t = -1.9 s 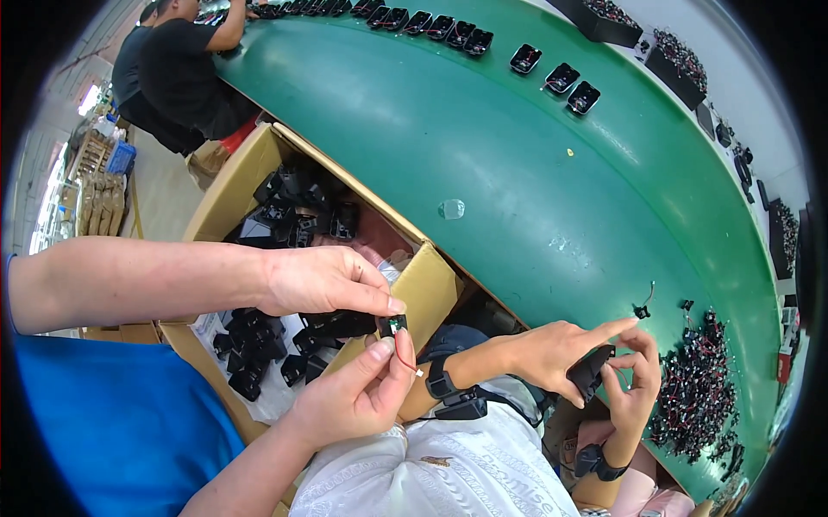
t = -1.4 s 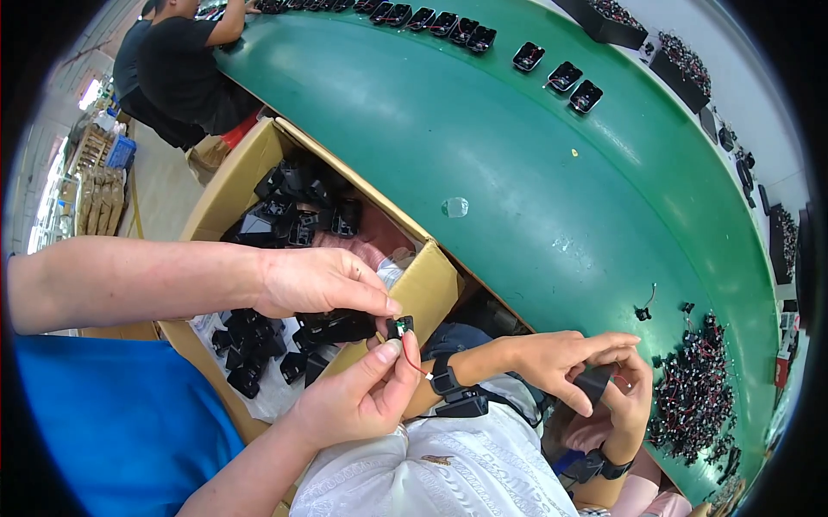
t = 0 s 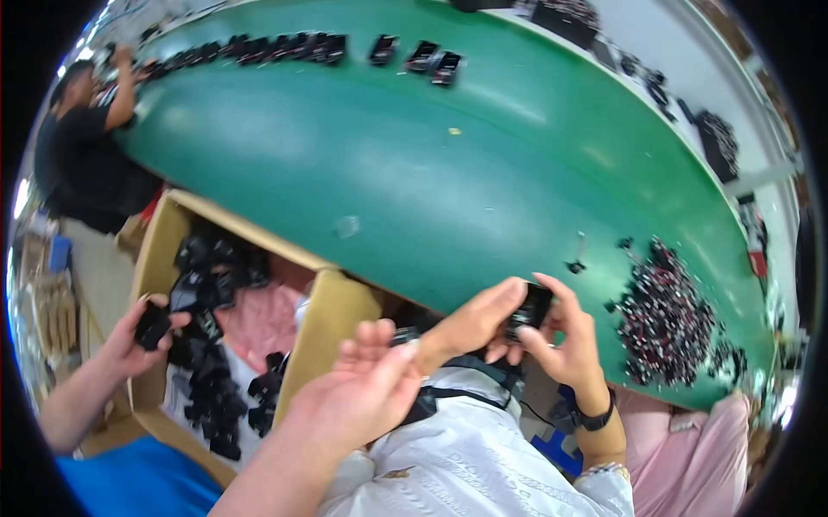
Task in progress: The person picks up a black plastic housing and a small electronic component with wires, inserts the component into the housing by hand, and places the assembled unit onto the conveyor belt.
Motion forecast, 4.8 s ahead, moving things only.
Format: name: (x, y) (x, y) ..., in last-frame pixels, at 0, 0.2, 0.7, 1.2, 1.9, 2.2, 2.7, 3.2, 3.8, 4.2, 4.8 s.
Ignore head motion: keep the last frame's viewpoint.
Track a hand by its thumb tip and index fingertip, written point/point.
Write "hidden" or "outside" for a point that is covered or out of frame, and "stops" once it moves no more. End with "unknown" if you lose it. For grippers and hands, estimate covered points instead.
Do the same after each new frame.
black plastic housing: (528, 310) (550, 312) (561, 165) (468, 67) stops
black plastic housing: hidden hidden hidden hidden hidden (251, 291) (459, 358) (509, 328) (505, 322) (520, 318) (524, 330)
small wired component: (574, 266) (574, 266) (574, 266) (574, 266) (588, 280) (572, 290) (570, 307) (545, 329) (539, 327) (534, 327) (526, 346)
left hand: (387, 349)/(397, 332) (505, 297)/(525, 315) (502, 282)/(507, 264) (328, 378)/(332, 360) (277, 283)/(264, 268) (266, 304)/(253, 296) (454, 386)/(448, 323) (490, 363)/(512, 299) (482, 340)/(508, 282) (498, 365)/(513, 280) (504, 368)/(525, 302)
right hand: (521, 333)/(538, 275) (522, 356)/(554, 273) (540, 200)/(561, 141) (495, 103)/(518, 57) (589, 278)/(590, 267) (573, 289)/(573, 283) (551, 315)/(567, 292) (531, 345)/(540, 335) (520, 343)/(533, 318) (514, 342)/(524, 333) (529, 366)/(525, 352)

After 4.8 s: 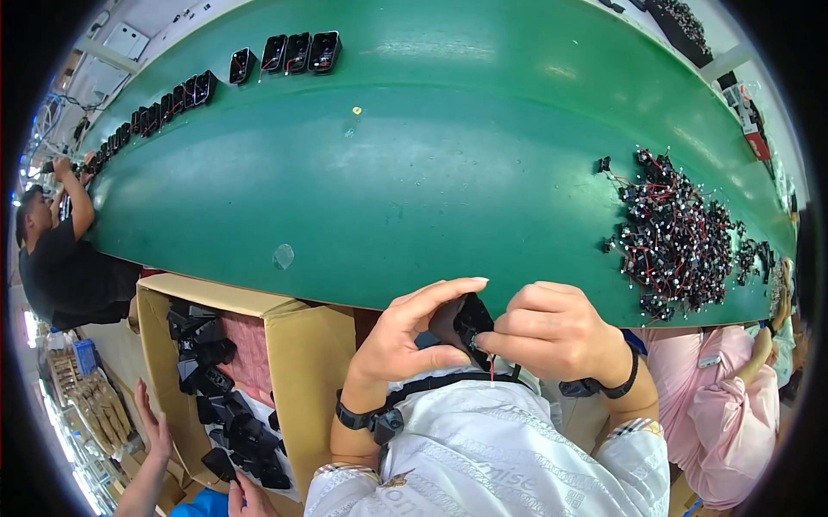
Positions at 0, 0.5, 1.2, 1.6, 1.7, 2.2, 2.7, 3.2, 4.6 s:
black plastic housing: (466, 328) (480, 277) (357, 42) (329, 44) stops
small wired component: (603, 164) (603, 164) (603, 164) (603, 164) (603, 164) (597, 172) (591, 181) (524, 204) (524, 204)
left hand: (467, 366)/(473, 281) (473, 278)/(462, 225) (415, 305)/(417, 292) (396, 107)/(383, 101) (415, 95)/(403, 90) (295, 314)/(279, 287) (258, 356)/(237, 329) (198, 339)/(167, 333) (116, 292)/(133, 262)
right hand: (502, 349)/(487, 341) (489, 317)/(493, 282) (375, 72)/(374, 53) (585, 171)/(587, 131) (614, 227)/(622, 188) (599, 189)/(612, 149) (596, 174)/(591, 161) (565, 195)/(550, 171) (148, 260)/(112, 210)

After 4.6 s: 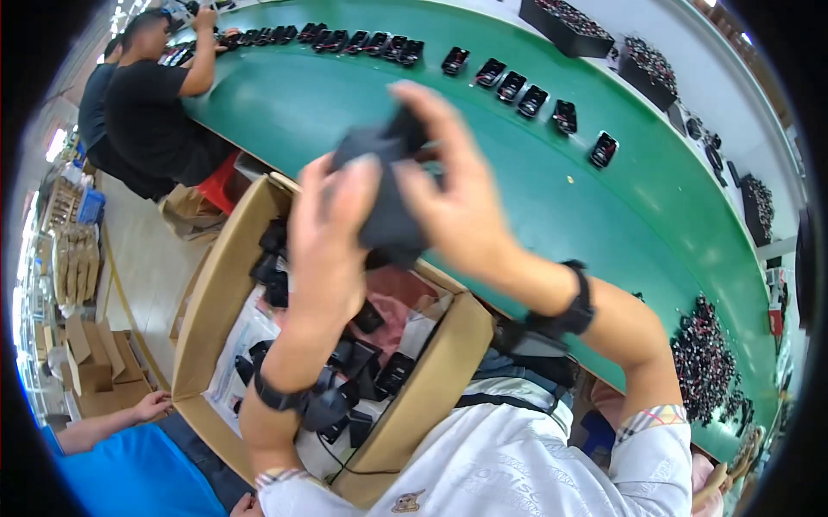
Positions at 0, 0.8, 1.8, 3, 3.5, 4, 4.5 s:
small wired component: (638, 297) (638, 297) (660, 333) (615, 356) hidden hidden hidden
black plastic housing: hidden (604, 294) (646, 334) (626, 341) (624, 333) (639, 315) (600, 151)
left hand: (350, 162)/(356, 151) (557, 274)/(577, 233) (640, 351)/(649, 307) (607, 373)/(636, 306) (606, 363)/(634, 310) (607, 334)/(644, 270) (579, 307)/(596, 287)
right hand: (400, 166)/(402, 89) (646, 297)/(653, 269) (653, 340)/(659, 339) (616, 367)/(629, 359) (612, 358)/(618, 345) (619, 348)/(629, 319) (590, 171)/(594, 154)

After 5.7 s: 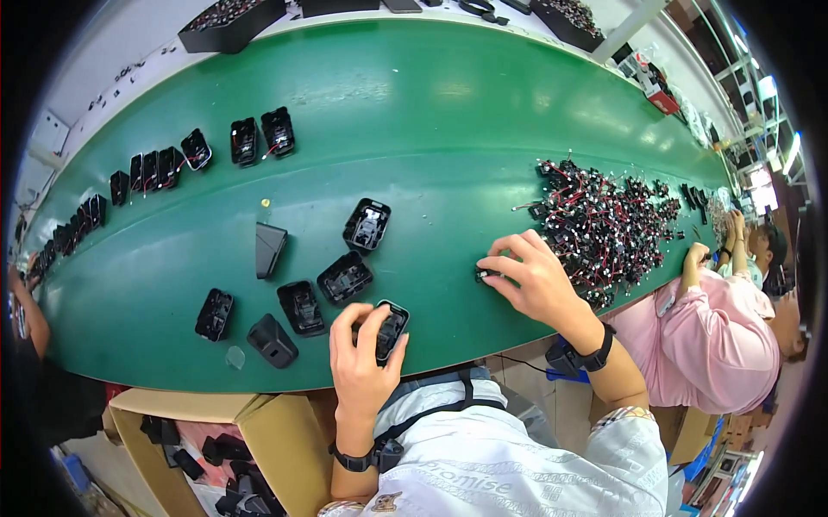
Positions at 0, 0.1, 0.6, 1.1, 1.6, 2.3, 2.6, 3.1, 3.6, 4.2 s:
black plastic housing: (388, 331) (383, 332) (416, 356) (433, 359) (415, 346) (416, 366) (372, 283) (287, 123) (258, 139) (258, 139)
black plastic housing: (301, 308) (301, 308) (301, 308) (301, 308) (301, 308) (301, 308) (301, 308) (301, 308) (301, 308) (411, 346)
small wired component: (483, 273) (476, 272) (439, 338) (462, 360) (428, 369) hidden hidden hidden hidden hidden
left hand: (398, 337)/(379, 310) (395, 338)/(384, 311) (443, 353)/(433, 334) (460, 353)/(463, 353) (393, 315)/(429, 298) (386, 301)/(405, 279) (347, 312)/(318, 283) (333, 321)/(305, 303) (337, 330)/(296, 294) (428, 360)/(403, 327)
right hand: (491, 277)/(486, 261) (486, 279)/(481, 266) (457, 342)/(453, 334) (464, 363)/(463, 355) (435, 375)/(437, 360) (435, 399)/(428, 371) (411, 310)/(395, 284) (304, 144)/(301, 127) (532, 232)/(528, 211) (516, 287)/(518, 277)

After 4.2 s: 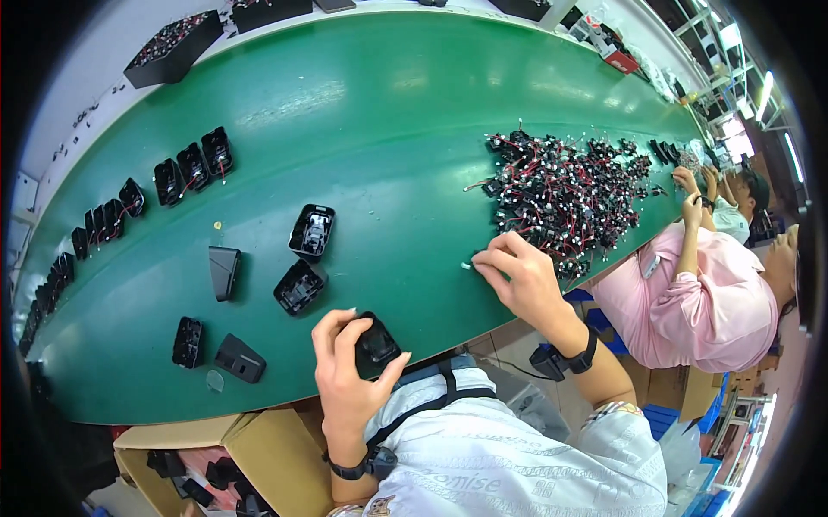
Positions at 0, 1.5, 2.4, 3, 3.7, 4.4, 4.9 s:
black plastic housing: (373, 344) (369, 359) (356, 356) (357, 364) (268, 126) (244, 136) (244, 136)
small wired component: (479, 258) (393, 361) (376, 371) hidden hidden hidden hidden
left hand: (400, 355)/(366, 326) (430, 382)/(357, 316) (406, 370)/(346, 320) (400, 373)/(321, 327) (386, 392)/(374, 367) (395, 373)/(389, 360) (358, 348)/(353, 338)
right hand: (481, 268)/(482, 257) (403, 355)/(417, 356) (408, 385)/(383, 366) (372, 392)/(353, 360) (264, 159)/(270, 135) (461, 313)/(458, 305) (381, 298)/(389, 288)

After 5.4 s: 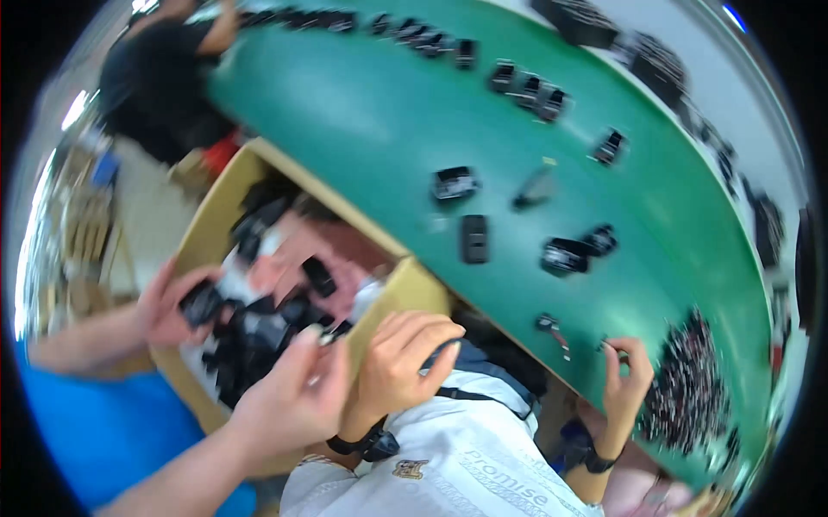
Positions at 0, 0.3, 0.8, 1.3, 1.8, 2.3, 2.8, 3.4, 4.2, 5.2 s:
black plastic housing: (474, 239) (474, 239) (474, 239) (474, 239) (474, 239) (474, 239) (474, 239) (474, 239) (460, 244) (493, 291)
black plastic housing: (318, 275) (318, 275) (327, 277) (419, 389) (534, 367) (532, 365) (520, 360) (542, 340) (606, 142) (613, 142)
small wired component: (607, 346) (604, 322) (603, 330) (510, 388) (541, 376) (537, 371) hidden hidden hidden hidden
small wired component: (547, 323) (547, 323) (547, 323) (547, 323) (547, 323) (547, 323) (547, 323) (547, 323) (547, 323) (578, 318)
left hand: (456, 346)/(462, 335) (351, 374)/(349, 364) (332, 305)/(315, 256) (431, 388)/(425, 324) (530, 409)/(544, 313) (516, 412)/(539, 323) (512, 406)/(541, 321) (536, 361)/(552, 269) (495, 323)/(500, 246) (508, 297)/(516, 257)
right hand: (609, 344)/(612, 344) (608, 325)/(612, 327) (609, 329)/(611, 329) (531, 383)/(535, 385) (537, 378)/(547, 375) (536, 381)/(545, 373) (523, 389)/(530, 379) (532, 378)/(548, 351) (585, 157)/(602, 155) (570, 325)/(581, 316)

